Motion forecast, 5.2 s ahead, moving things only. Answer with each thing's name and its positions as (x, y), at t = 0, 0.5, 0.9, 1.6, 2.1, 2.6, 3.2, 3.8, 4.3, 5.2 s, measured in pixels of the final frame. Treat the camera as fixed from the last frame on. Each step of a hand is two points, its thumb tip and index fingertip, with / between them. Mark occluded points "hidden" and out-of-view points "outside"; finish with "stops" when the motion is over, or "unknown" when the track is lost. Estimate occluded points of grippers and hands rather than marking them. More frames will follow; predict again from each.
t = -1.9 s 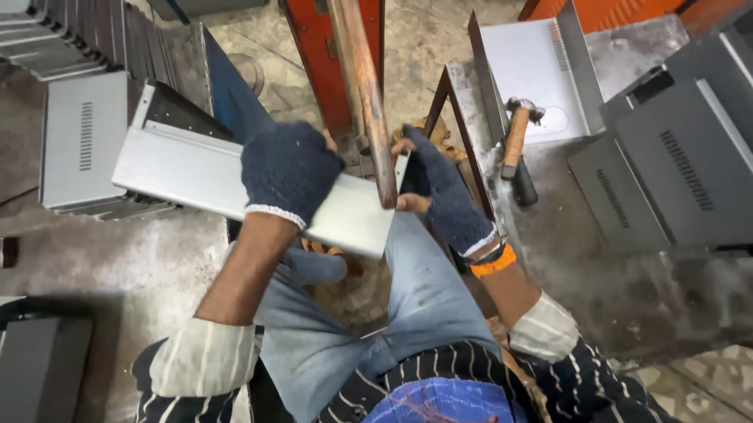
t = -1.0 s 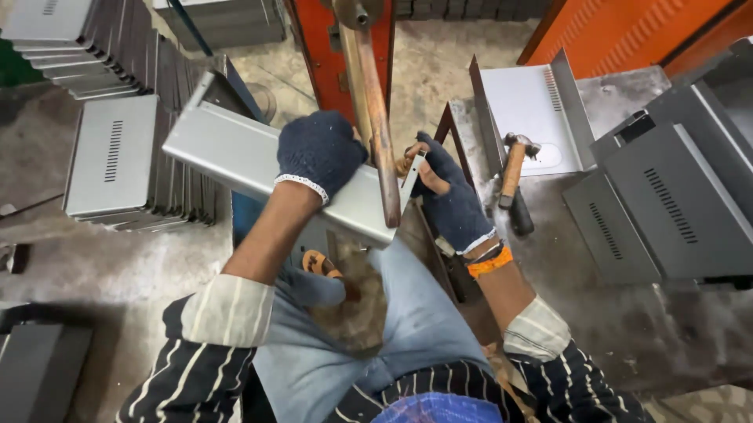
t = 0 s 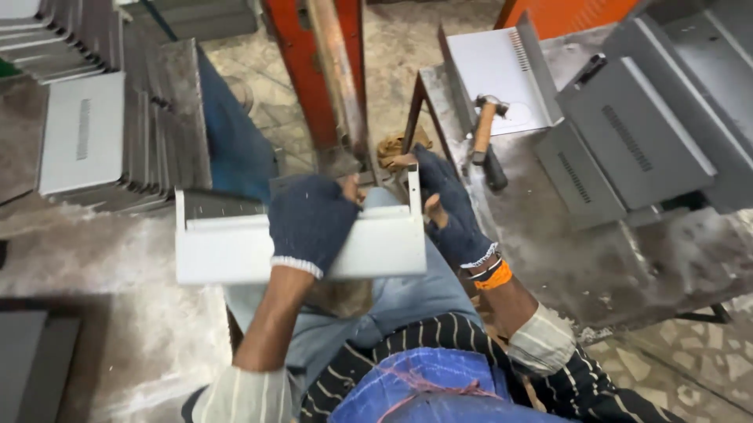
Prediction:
grey sheet-metal enclosure box: (300, 237) (647, 242) outside outside outside outside (702, 50) stops
grey vented enclosure box: (635, 135) (635, 135) (635, 135) (635, 135) (628, 133) (638, 123) (676, 126) stops
grey vented enclosure box: (575, 176) (575, 176) (575, 176) (556, 152) (564, 144) (572, 138) (611, 168) stops
flat metal file with black handle: (475, 135) (475, 135) (475, 135) (475, 135) (475, 135) (475, 135) (496, 134) (448, 168) (381, 200) (395, 250)
left hand: (357, 178)/(339, 205) (687, 370)/(683, 292) (537, 208)/(542, 193) (581, 148)/(624, 170) (603, 116)/(621, 140) (619, 130)/(598, 144) (475, 198)/(470, 195) (330, 118)/(338, 105) (339, 100)/(351, 84) (360, 152)/(376, 140)
right hand: (421, 202)/(411, 149) (644, 78)/(626, 108) outside (684, 118)/(732, 71) (602, 198)/(619, 203) (606, 186)/(651, 191) (498, 187)/(524, 156) (462, 252)/(443, 240) (395, 254)/(378, 245) (406, 286)/(390, 304)

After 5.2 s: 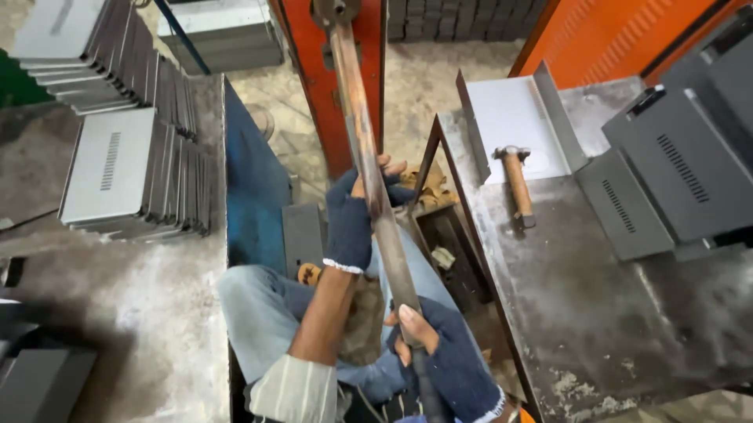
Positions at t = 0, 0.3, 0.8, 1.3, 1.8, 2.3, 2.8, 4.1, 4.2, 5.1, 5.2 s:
flat metal file with black handle: (398, 270) (387, 223) (397, 191) (356, 196) (333, 203) (371, 197) (383, 238) (397, 268) (383, 222) (393, 215) (418, 226)
left hand: (366, 170)/(383, 159) (349, 112)/(372, 108) (332, 82)/(352, 82) (276, 184)/(278, 190) (256, 221)/(263, 211) (275, 182)/(259, 165) (329, 123)/(353, 122) (350, 152)/(371, 146) (350, 114)/(370, 115) (308, 122)/(316, 136) (322, 168)/(317, 176)
right hand: (407, 307)/(390, 325) (397, 251)/(380, 265) (411, 240)/(417, 217) (436, 208)/(414, 188) (422, 195)/(389, 178) (460, 207)/(444, 204) (403, 285)/(385, 278) (406, 293)/(391, 310) (392, 245)/(373, 266) (468, 288)/(455, 238) (505, 276)/(488, 236)

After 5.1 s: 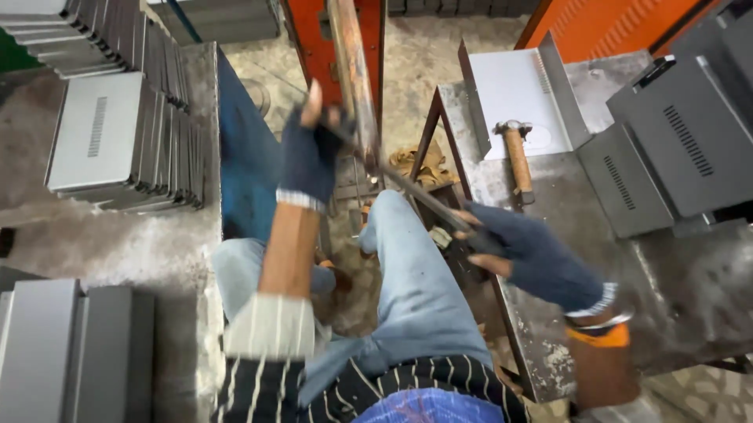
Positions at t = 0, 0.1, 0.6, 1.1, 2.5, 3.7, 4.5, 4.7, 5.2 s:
flat metal file with black handle: (400, 182) (426, 194) (369, 176) (398, 215) (341, 178) (390, 185) (377, 188) (368, 125) (331, 138)
left hand: (313, 88)/(322, 104) (327, 138)/(322, 146) (270, 129)/(261, 116) (327, 108)/(334, 120) (244, 188)/(253, 196) (280, 214)/(288, 217) (293, 90)/(299, 104) (280, 38)/(301, 48) (252, 74)/(250, 67)
right hand: (471, 263)/(461, 213) (510, 251)/(494, 211) (452, 221)/(437, 198) (447, 305)/(438, 253) (443, 177)/(413, 149) (482, 143)/(487, 146) (442, 243)/(432, 225) (442, 213)/(436, 182) (410, 209)/(406, 170)

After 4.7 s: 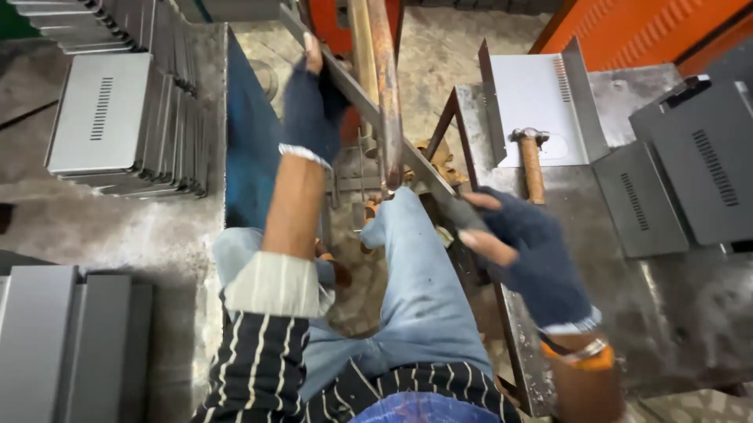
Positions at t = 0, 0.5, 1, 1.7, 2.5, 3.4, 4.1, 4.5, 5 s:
flat metal file with black handle: (394, 139) (355, 148) (378, 204) (386, 215) (398, 200) (373, 175) (567, 133) (522, 153) (487, 208)
left hand: (307, 41)/(328, 53) (275, 78)/(274, 70) (281, 193)/(287, 188) (316, 277)/(308, 284) (276, 235)/(271, 237) (287, 106)/(296, 87) (345, 174)/(349, 181) (398, 211)/(402, 209) (195, 228)/(191, 218)
right hand: (470, 240)/(463, 205) (433, 231)/(433, 190) (496, 248)/(484, 215) (471, 100)/(484, 98) (534, 109)/(544, 87) (445, 275)/(457, 234) (568, 189)/(579, 180) (519, 203)/(526, 180) (295, 286)/(288, 273)

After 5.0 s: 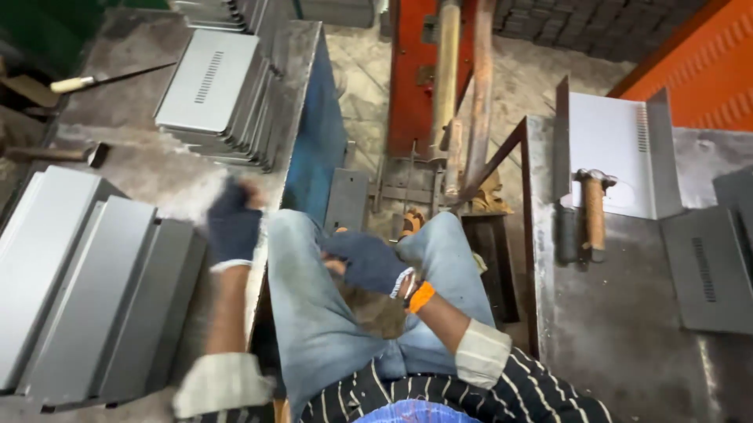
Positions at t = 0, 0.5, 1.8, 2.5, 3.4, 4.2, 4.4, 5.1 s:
grey sheet-metal chassis with holes: (41, 270) (58, 265) (254, 105) (609, 198) (516, 149) stops
small grey vented end panel: (208, 80) (208, 80) (208, 80) (208, 80) (210, 74) (279, 156) (324, 191) (394, 195)
left hand: (253, 194)/(252, 185) (142, 224)/(17, 220) (228, 139)/(146, 124) (498, 253)/(499, 237) (237, 105)/(214, 85) (267, 186)/(294, 154) (326, 187)/(361, 170) (373, 175)/(400, 188)
right hand: (332, 267)/(329, 253) (324, 266)/(320, 255) (269, 168)/(381, 83) (529, 246)/(528, 224) (486, 222)/(482, 209) (486, 219)/(481, 208) (484, 222)/(480, 210) (475, 248)/(478, 221)

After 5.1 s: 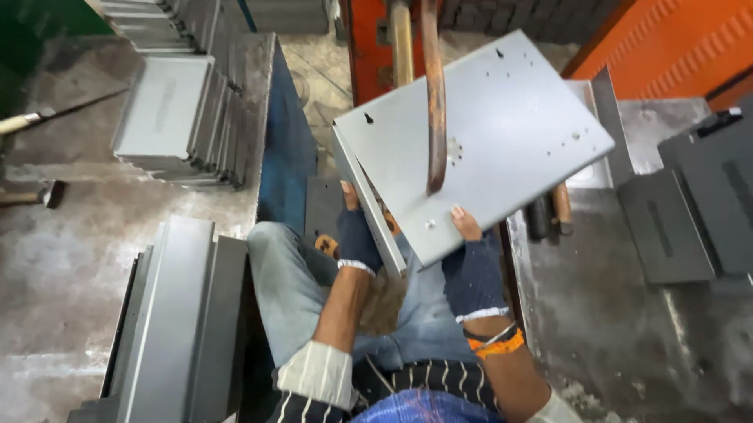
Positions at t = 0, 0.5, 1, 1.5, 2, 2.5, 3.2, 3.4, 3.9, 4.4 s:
grey sheet-metal chassis with holes: (473, 143) (478, 142) (483, 115) (492, 106) (498, 111) (473, 138) (491, 110) (493, 109) (488, 102) (484, 100)
small grey vented end panel: (368, 202) (376, 193) (396, 146) (405, 131) (404, 127) (445, 230) (468, 180) (475, 178) (474, 190) (504, 190)
left hand: (345, 185)/(373, 194) (398, 236)/(360, 184) (425, 231)/(372, 149) (429, 220)/(376, 137) (432, 225)/(384, 142) (359, 182)/(363, 145) (391, 183)/(406, 168) (390, 185)/(404, 170) (393, 184)/(404, 171) (410, 210)/(414, 180)
right hand: (454, 243)/(453, 216) (456, 224)/(453, 207) (458, 191)/(464, 170) (466, 172)/(463, 159) (473, 173)/(467, 163) (524, 194)/(509, 184) (556, 167)/(539, 155) (556, 169)/(537, 154) (556, 161)/(540, 148) (562, 138)/(533, 133)

